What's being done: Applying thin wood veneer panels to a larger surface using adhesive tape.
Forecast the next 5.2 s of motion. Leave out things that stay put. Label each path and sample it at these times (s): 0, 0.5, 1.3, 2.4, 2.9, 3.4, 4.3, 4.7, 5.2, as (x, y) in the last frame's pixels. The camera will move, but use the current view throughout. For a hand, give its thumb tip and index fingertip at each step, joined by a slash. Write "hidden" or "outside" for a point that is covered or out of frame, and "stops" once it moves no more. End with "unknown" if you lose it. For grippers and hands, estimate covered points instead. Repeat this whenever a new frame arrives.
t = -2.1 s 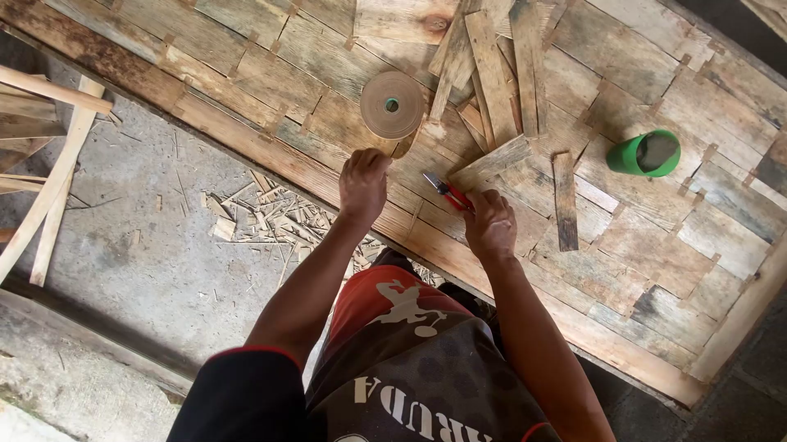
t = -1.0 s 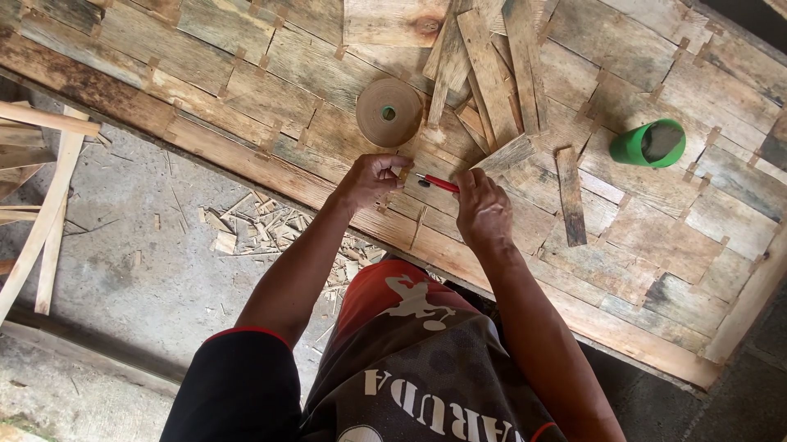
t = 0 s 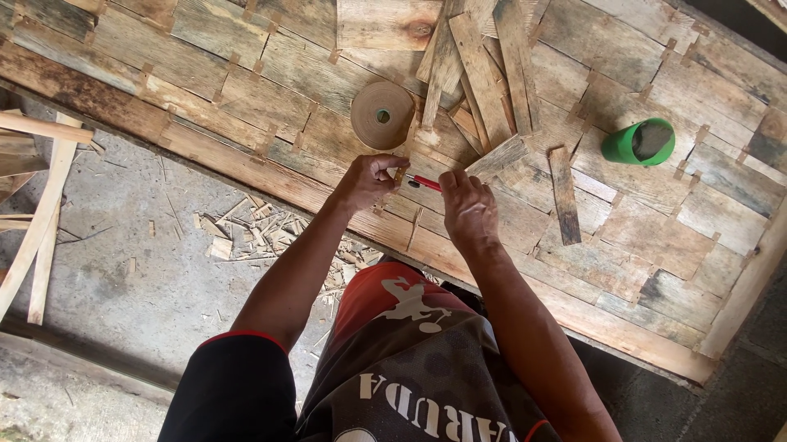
red utility knife: (432, 184) (439, 193) (478, 220) stops
short piece of brown tape: hidden (388, 189) (500, 244) (674, 364) (694, 339) (690, 332) (685, 307) (687, 229) (683, 193)
left hand: (399, 183)/(406, 160) (395, 188)/(371, 142) (496, 241)/(492, 237) (619, 371)/(634, 331) (635, 372)/(638, 335) (632, 346)/(621, 325) (644, 349)/(635, 322) (657, 250)/(648, 233) (679, 186)/(673, 185)
right hand: (456, 189)/(449, 186) (449, 202)/(454, 191) (503, 256)/(506, 246) (682, 375)/(681, 371) (699, 340)/(696, 336) (698, 339)/(694, 335) (693, 311)/(690, 307) (698, 236)/(698, 234) (686, 194)/(707, 185)

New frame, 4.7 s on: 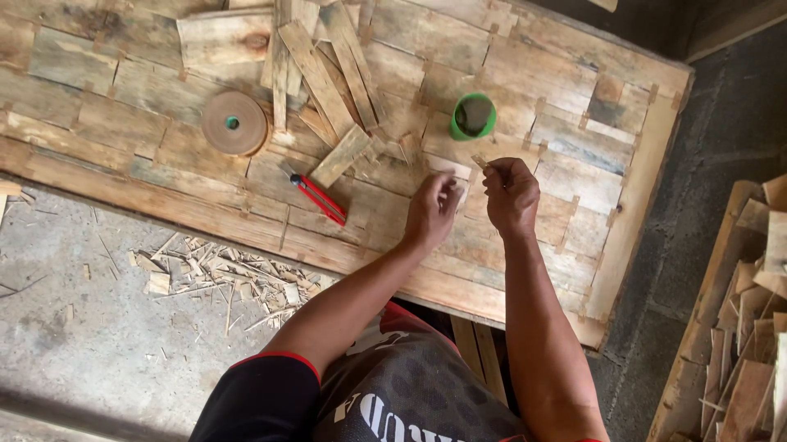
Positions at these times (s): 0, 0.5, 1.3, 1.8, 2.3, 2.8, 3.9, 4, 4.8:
short piece of brown tape: (480, 163) (470, 128) (465, 112) (472, 111) (479, 103) (481, 109) (467, 108) (463, 100) (550, 252)
left hand: (460, 189)/(454, 174) (465, 122)/(460, 122) (467, 102)/(441, 97) (456, 89)/(443, 74) (464, 99)/(459, 63) (474, 107)/(462, 80) (454, 101)/(447, 72) (449, 100)/(440, 74) (496, 248)/(488, 231)
right hand: (489, 168)/(490, 167) (473, 129)/(491, 117) (474, 117)/(492, 107) (485, 119)/(504, 110) (491, 106)/(503, 92) (497, 111)/(510, 94) (486, 113)/(481, 116) (498, 113)/(496, 115) (560, 250)/(559, 251)

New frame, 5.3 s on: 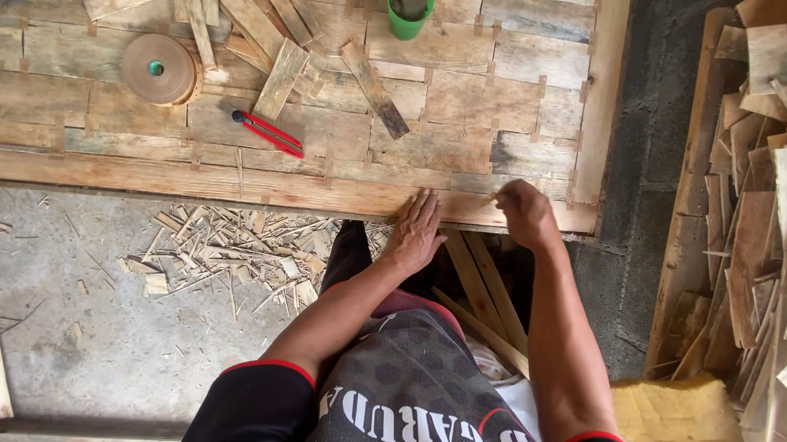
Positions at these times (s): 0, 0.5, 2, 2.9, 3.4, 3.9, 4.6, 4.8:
short piece of brown tape: (491, 198) (455, 186) (454, 188) (453, 193) (452, 196) (453, 194) stops
left hand: (446, 239)/(438, 201) (446, 243)/(437, 205) (447, 258)/(441, 208) (449, 262)/(450, 209) stops
right hand: (501, 197)/(500, 195) (458, 182)/(458, 182) (462, 178)/(462, 181) (461, 182)/(461, 181) (459, 189)/(460, 176) (451, 188)/(465, 179) (453, 182)/(465, 172) (451, 180)/(469, 178)

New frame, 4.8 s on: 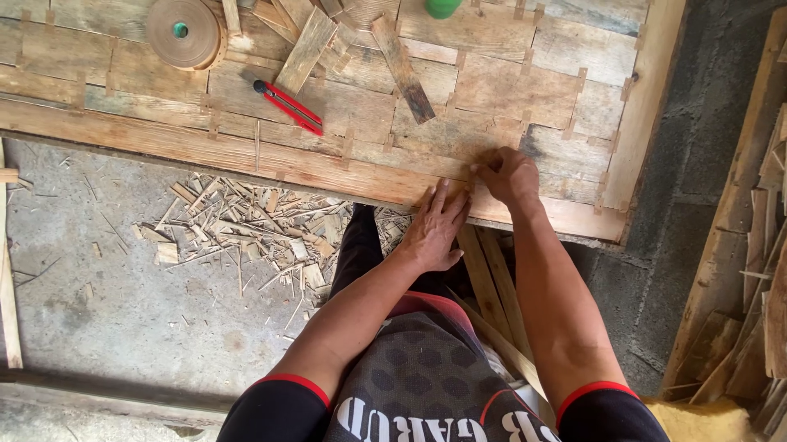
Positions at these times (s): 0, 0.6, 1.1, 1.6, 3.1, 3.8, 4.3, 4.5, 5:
left hand: (458, 255)/(468, 197) (458, 254)/(471, 196) (459, 255)/(470, 198) (463, 255)/(462, 193) (397, 265)/(393, 223) (316, 261)/(314, 266) (214, 189)/(222, 199) (166, 143)/(179, 159) (152, 79)/(149, 76)
right hand: (470, 169)/(490, 169) (466, 170)/(490, 167) (477, 167)/(495, 169) (471, 172)/(491, 165) (474, 257)/(497, 221) (472, 254)/(490, 218) (408, 223)/(407, 215) (340, 187)/(350, 187) (249, 130)/(244, 108)

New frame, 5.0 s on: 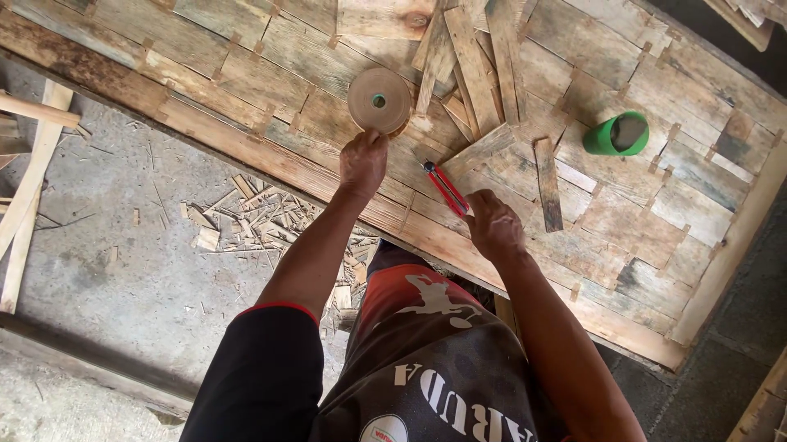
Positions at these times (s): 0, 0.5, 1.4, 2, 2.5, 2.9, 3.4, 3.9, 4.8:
red utility knife: (446, 189) (443, 188) (428, 168) (423, 166) (421, 168) (418, 170) (421, 173) (439, 183) (477, 169)
short piece of brown tape: hidden hidden hidden hidden hidden hidden (391, 159) (380, 174) (540, 176)
left hand: (382, 143)/(382, 142) (387, 142)/(388, 141) (387, 153)/(388, 144) (388, 156)/(389, 148) (387, 159)/(388, 150) (389, 159)/(389, 153) (394, 157)/(395, 151) (389, 171)/(354, 133) (529, 179)/(561, 116)
right hand: (464, 218)/(468, 200) (443, 205)/(454, 181) (460, 168)/(446, 159) (453, 171)/(437, 152) (448, 178)/(437, 152) (442, 182)/(436, 155) (446, 190)/(442, 172) (453, 183)/(454, 176) (549, 178)/(550, 173)

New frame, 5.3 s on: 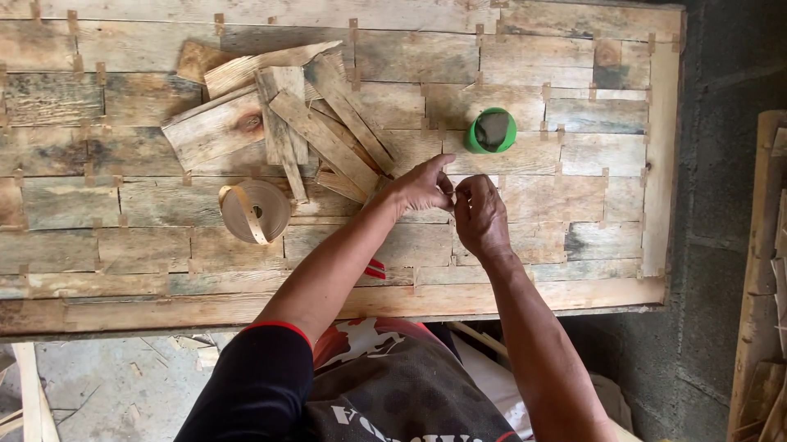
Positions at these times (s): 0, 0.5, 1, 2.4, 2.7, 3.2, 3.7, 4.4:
short piece of brown tape: (453, 199) (488, 130) (488, 135) (485, 130) (485, 136) (474, 134) (477, 224) (551, 273)
left hand: (445, 208)/(452, 154) (476, 141)/(464, 127) (486, 128)/(459, 130) (484, 131)/(468, 102) (480, 129)/(476, 100) (468, 134)/(460, 104) (475, 223)/(460, 200) (530, 312)/(528, 296)
right hand: (462, 192)/(463, 191) (499, 133)/(520, 122) (495, 137)/(515, 130) (520, 142)/(528, 130) (492, 134)/(501, 133) (504, 130)/(512, 125) (484, 225)/(483, 224) (556, 270)/(553, 273)

